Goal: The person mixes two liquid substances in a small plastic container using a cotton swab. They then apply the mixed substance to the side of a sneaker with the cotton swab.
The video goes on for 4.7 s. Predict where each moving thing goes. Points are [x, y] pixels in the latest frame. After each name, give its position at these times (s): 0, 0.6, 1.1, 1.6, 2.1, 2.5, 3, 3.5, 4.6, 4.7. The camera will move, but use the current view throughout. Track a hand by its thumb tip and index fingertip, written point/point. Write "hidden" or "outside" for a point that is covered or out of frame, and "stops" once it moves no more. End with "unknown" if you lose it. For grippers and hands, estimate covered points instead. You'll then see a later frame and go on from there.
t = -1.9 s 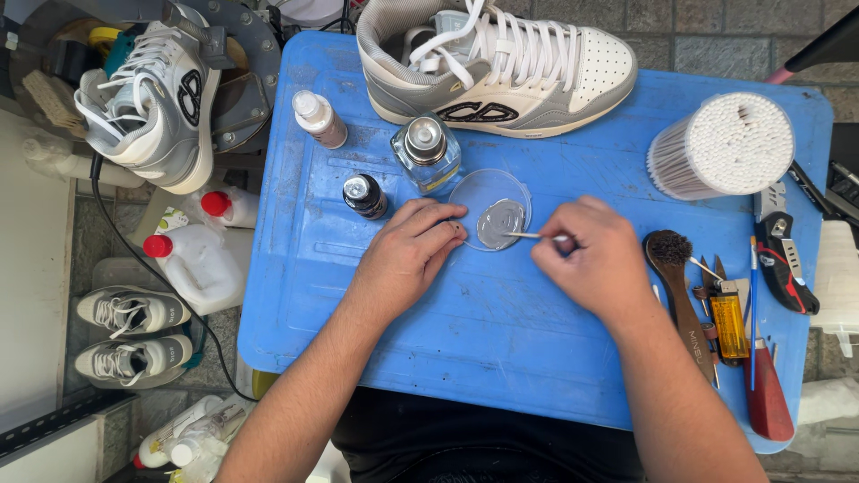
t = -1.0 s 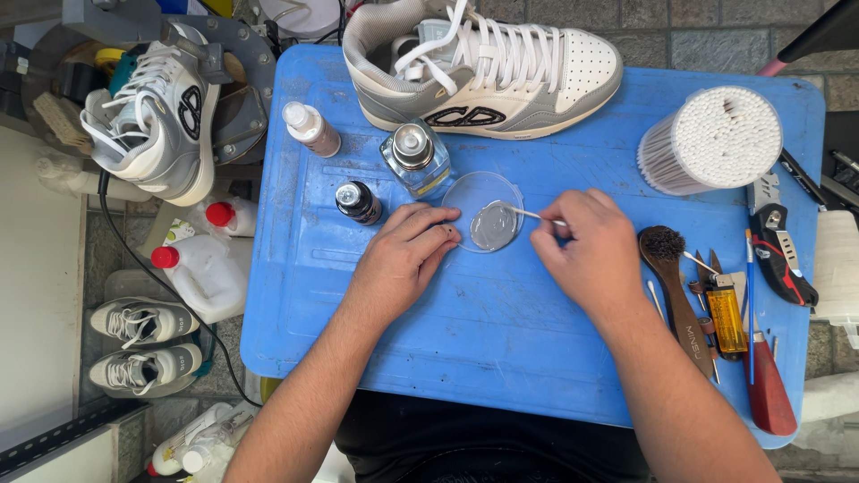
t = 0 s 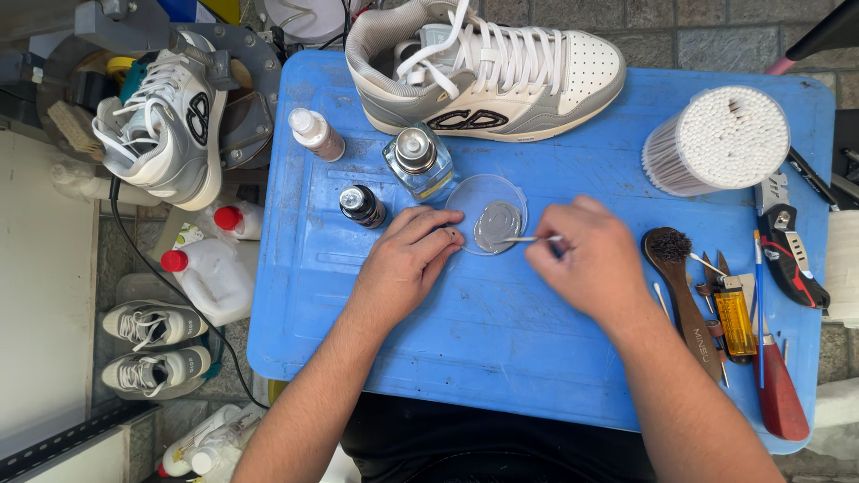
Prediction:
small white bottle with tan label: [317, 134] [317, 134] [317, 134] [317, 134] [317, 134] [317, 134] [313, 134] [308, 206] stops
cotton swab: [529, 239] [541, 220] [538, 228] [537, 238] [528, 213] [525, 213] stops
left hand: [461, 249]/[458, 237] [461, 252]/[458, 240] [462, 253]/[458, 241] [461, 254]/[459, 240] [455, 250]/[454, 239] [441, 261]/[444, 245] [328, 137]/[296, 92] [313, 143]/[271, 111] [456, 253]/[459, 236] [455, 252]/[459, 237]
right hand: [535, 242]/[543, 237] [542, 236]/[548, 231] [536, 239]/[542, 232] [543, 243]/[552, 238] [541, 219]/[539, 207] [543, 220]/[538, 194] [545, 223]/[546, 189] [549, 228]/[555, 194] [760, 165]/[773, 167] [758, 141]/[774, 134]

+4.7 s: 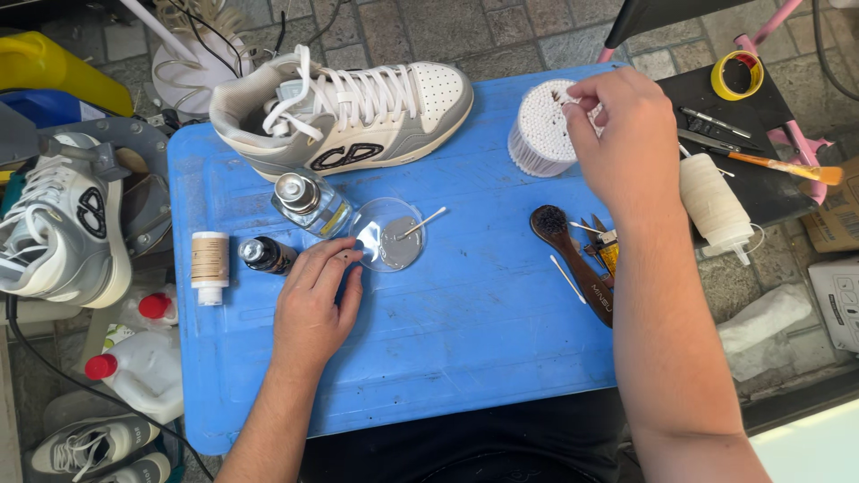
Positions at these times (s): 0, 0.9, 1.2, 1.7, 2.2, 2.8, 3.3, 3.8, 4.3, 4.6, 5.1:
small clear plastic dish: [388, 233] [383, 236] [389, 244] [389, 248] [396, 251] stops
cotton swab: hidden [566, 122] [460, 205] [434, 234] [453, 211] [697, 97] [661, 143] [630, 183] [602, 219] stops
cotton swab: hidden hidden hidden hidden hidden hidden hidden hidden [614, 85] [513, 150] [450, 227]
left hand: [359, 270]/[357, 255] [370, 283]/[367, 272] [378, 297]/[388, 283] [383, 301]/[392, 285] [390, 298]/[389, 284] [391, 297]/[390, 283] [393, 297]/[390, 283] [391, 295]/[390, 284] [391, 295]/[389, 282] [388, 297]/[386, 281] [379, 294]/[374, 277]
right hand: [567, 110]/[575, 102] [584, 125]/[590, 123] [461, 204]/[467, 187] [429, 236]/[427, 210] [454, 203]/[463, 172] [677, 117]/[695, 106] [572, 100]/[581, 98] [580, 96]/[585, 97] [656, 78]/[658, 78] [551, 137]/[569, 132] [448, 237]/[451, 223]

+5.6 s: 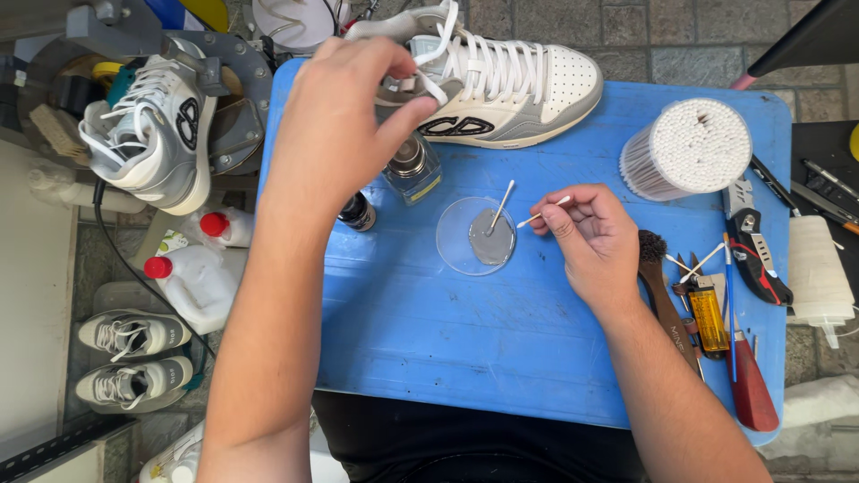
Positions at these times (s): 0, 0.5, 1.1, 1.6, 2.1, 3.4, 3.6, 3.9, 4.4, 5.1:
cotton swab: [544, 212] [540, 216] [523, 234] [519, 237] [532, 222] [560, 120] stops
left hand: [427, 104]/[402, 76] [436, 88]/[410, 42] [401, 34]/[385, 6] [408, 31]/[390, 4] [410, 51]/[396, 28] [407, 129]/[412, 49] stops
right hand: [550, 211]/[556, 202] [548, 217]/[558, 205] [524, 236]/[533, 225] [516, 239]/[528, 231] [534, 224]/[546, 212] [559, 123]/[578, 117] stops

